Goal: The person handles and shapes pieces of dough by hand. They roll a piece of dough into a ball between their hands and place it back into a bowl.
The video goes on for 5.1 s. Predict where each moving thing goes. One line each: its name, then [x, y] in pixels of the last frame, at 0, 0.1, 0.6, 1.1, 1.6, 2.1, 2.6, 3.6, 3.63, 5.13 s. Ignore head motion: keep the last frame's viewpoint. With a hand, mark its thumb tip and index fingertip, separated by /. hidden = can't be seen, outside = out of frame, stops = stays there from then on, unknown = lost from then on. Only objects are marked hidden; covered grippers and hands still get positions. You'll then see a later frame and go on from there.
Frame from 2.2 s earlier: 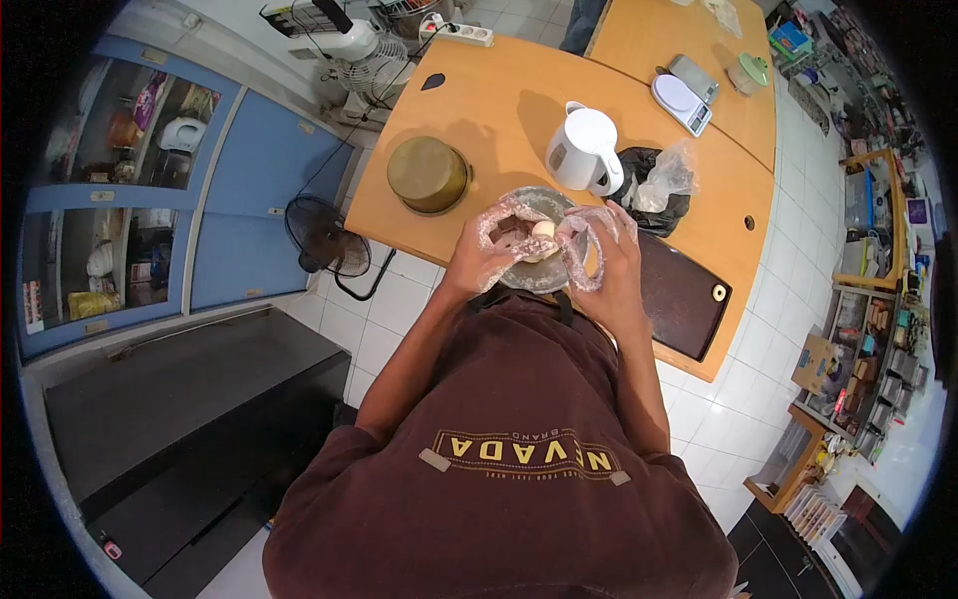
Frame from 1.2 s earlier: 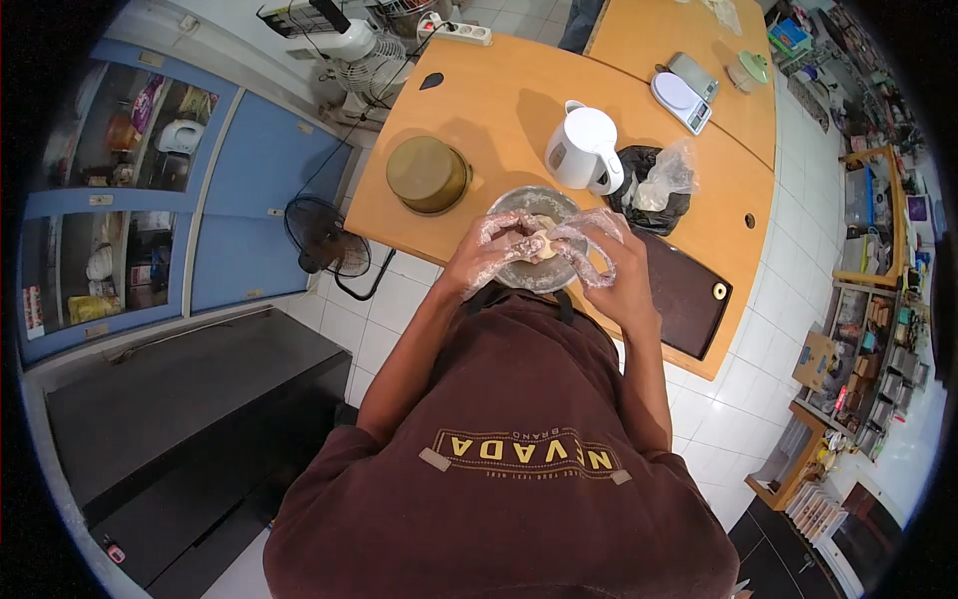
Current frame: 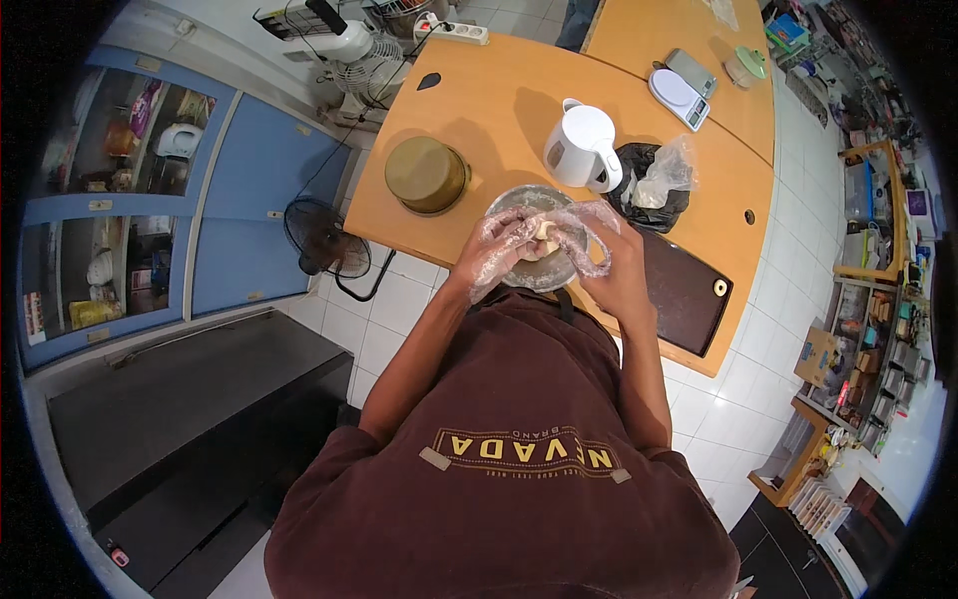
right hand: [570, 259]/[570, 208] [570, 259]/[570, 209] [569, 234]/[577, 208] [566, 252]/[565, 212] [570, 238]/[576, 209] [565, 242]/[568, 211] [565, 246]/[566, 205] [570, 246]/[564, 208] [570, 247]/[564, 208] [562, 232]/[567, 210]

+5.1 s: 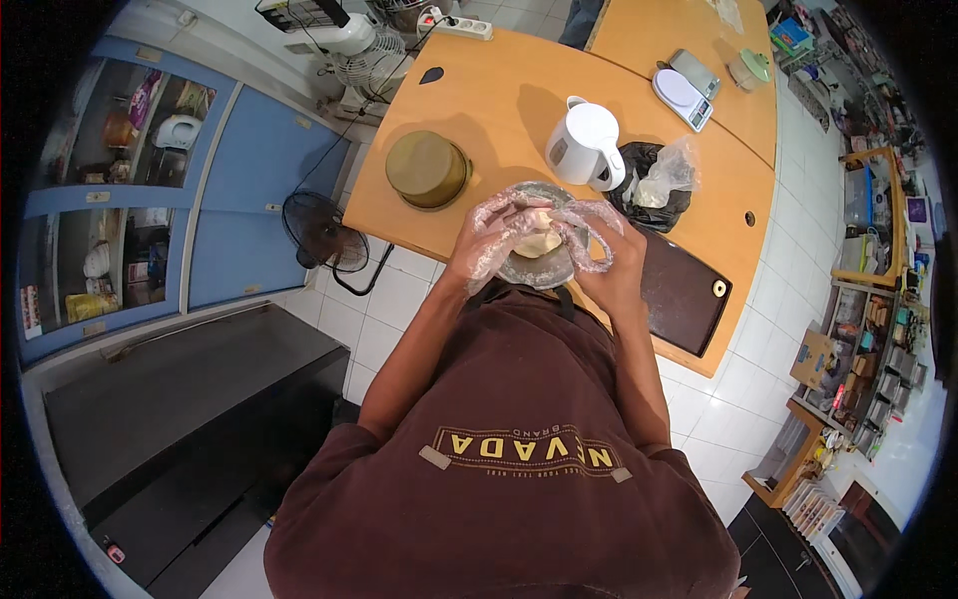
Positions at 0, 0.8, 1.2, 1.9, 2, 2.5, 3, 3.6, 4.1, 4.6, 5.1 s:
right hand: [564, 230]/[570, 208] [559, 241]/[567, 213] [562, 229]/[569, 209] [563, 245]/[565, 210] [564, 248]/[565, 211] [557, 243]/[561, 211] [557, 240]/[560, 210] [563, 234]/[568, 201] [562, 239]/[565, 206] [565, 250]/[565, 213] [563, 249]/[567, 213]

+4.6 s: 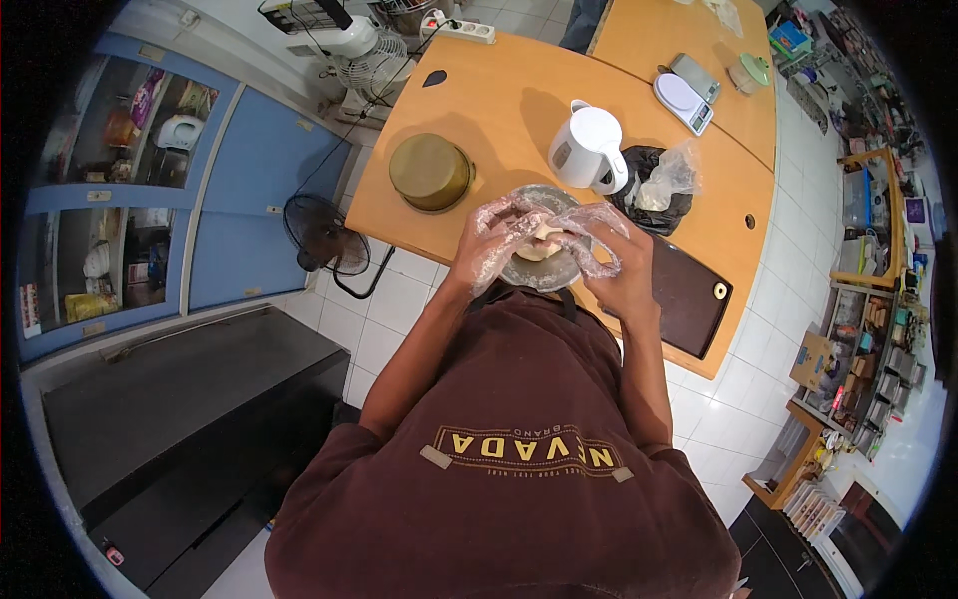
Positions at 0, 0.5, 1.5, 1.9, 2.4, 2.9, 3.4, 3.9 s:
small piece of dough: [546, 229] [546, 232] [545, 227] [536, 234] [517, 243] [512, 213] [505, 166] [514, 172]
left hand: [528, 226]/[534, 205] [533, 219]/[537, 209] [532, 210]/[535, 201] [515, 197]/[546, 208] [479, 163]/[560, 164] [456, 155]/[539, 127] [419, 160]/[501, 73] [465, 136]/[538, 85]
right hand: [571, 252]/[571, 216] [569, 251]/[573, 216] [574, 241]/[575, 205] [558, 248]/[557, 215] [540, 261]/[537, 228] [509, 217]/[521, 133] [568, 209]/[560, 90] [564, 183]/[584, 86]

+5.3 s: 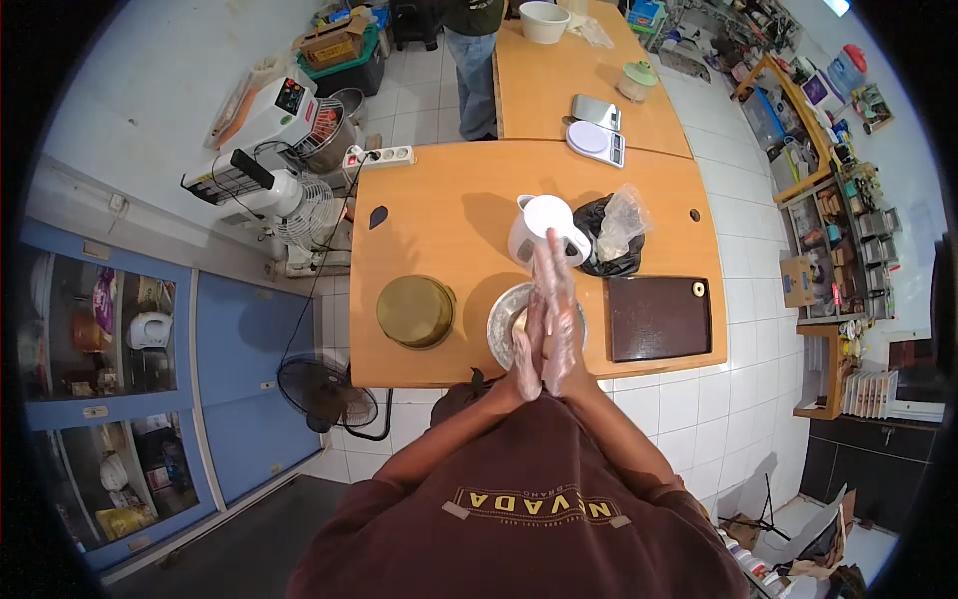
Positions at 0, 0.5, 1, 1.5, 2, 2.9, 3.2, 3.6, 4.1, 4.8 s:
small piece of dough: hidden [550, 326] [549, 325] [543, 346] [543, 354] hidden hidden hidden hidden [547, 359]
left hand: [487, 323]/[521, 252] [505, 342]/[529, 258] [502, 342]/[528, 258] [494, 334]/[524, 253] [496, 341]/[520, 258] [520, 351]/[539, 263] [523, 323]/[526, 263] [500, 307]/[524, 251] [486, 311]/[525, 260] [477, 359]/[520, 243]
right hand: [567, 320]/[534, 246] [562, 318]/[538, 253] [559, 312]/[557, 245] [556, 316]/[558, 248] [560, 327]/[557, 256] [587, 330]/[576, 249] [550, 352]/[552, 269] [550, 347]/[554, 272] [539, 359]/[538, 278] [600, 351]/[577, 253]

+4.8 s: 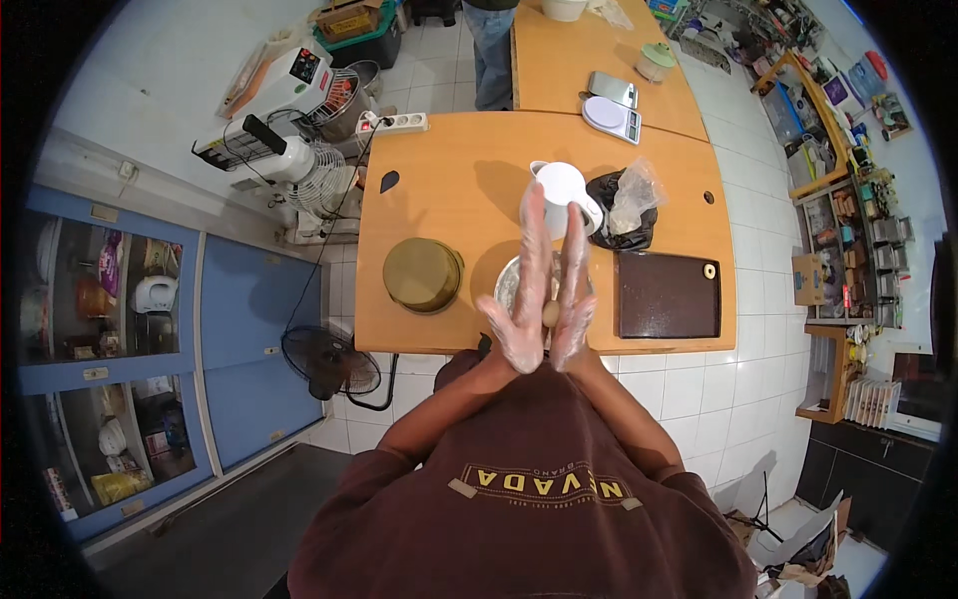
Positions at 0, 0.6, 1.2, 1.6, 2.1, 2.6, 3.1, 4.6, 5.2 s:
small piece of dough: [551, 313] [538, 314] [548, 310] [552, 306] [555, 307] [543, 305] [536, 307] [536, 294] [531, 304]
left hand: [477, 305]/[527, 196] [466, 274]/[522, 199] [477, 283]/[529, 190] [461, 269]/[527, 187] [472, 299]/[534, 193] [473, 285]/[521, 184] [451, 273]/[515, 178] [482, 231]/[549, 203] [505, 228]/[570, 209]
right hand: [607, 306]/[586, 210] [552, 332]/[544, 236] [558, 294]/[561, 204] [606, 286]/[581, 195] [603, 293]/[591, 192] [554, 282]/[568, 201] [561, 310]/[551, 218] [536, 309]/[546, 261] [548, 316]/[548, 271]

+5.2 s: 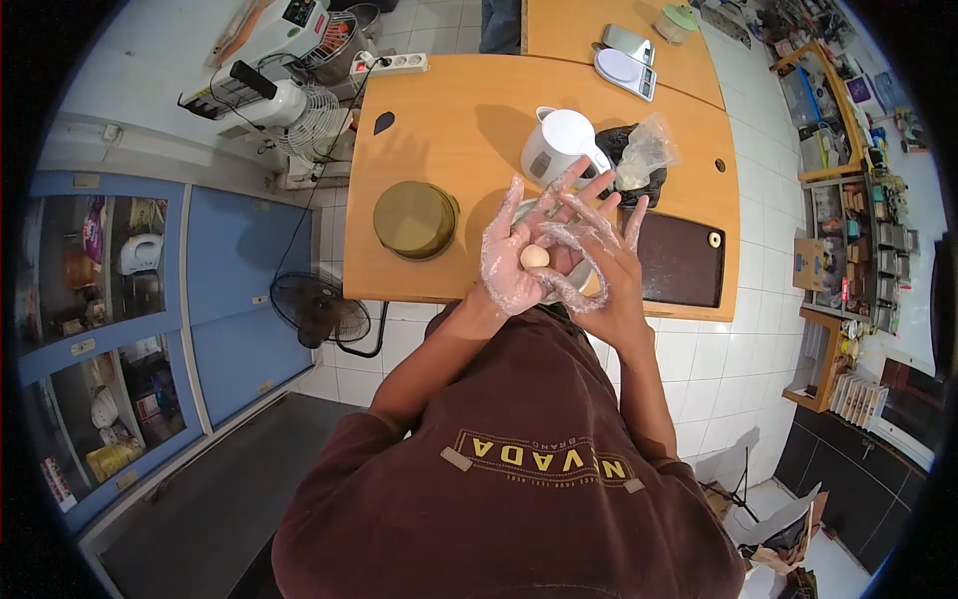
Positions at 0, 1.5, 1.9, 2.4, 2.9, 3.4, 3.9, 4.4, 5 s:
small piece of dough: [534, 258] [531, 251] [531, 245] [529, 238] [524, 234] [524, 237] [520, 237] [519, 238] [529, 251]
left hand: [511, 173]/[584, 158] [469, 170]/[558, 144] [473, 169]/[555, 143] [456, 172]/[532, 136] [451, 176]/[527, 139] unknown
right hand: [552, 271]/[556, 223] [526, 249]/[581, 196] [539, 239]/[588, 197] [518, 257]/[542, 210] [528, 253]/[531, 222] [531, 249]/[533, 220] [535, 250]/[532, 227] [535, 254]/[542, 227] [551, 277]/[541, 236]

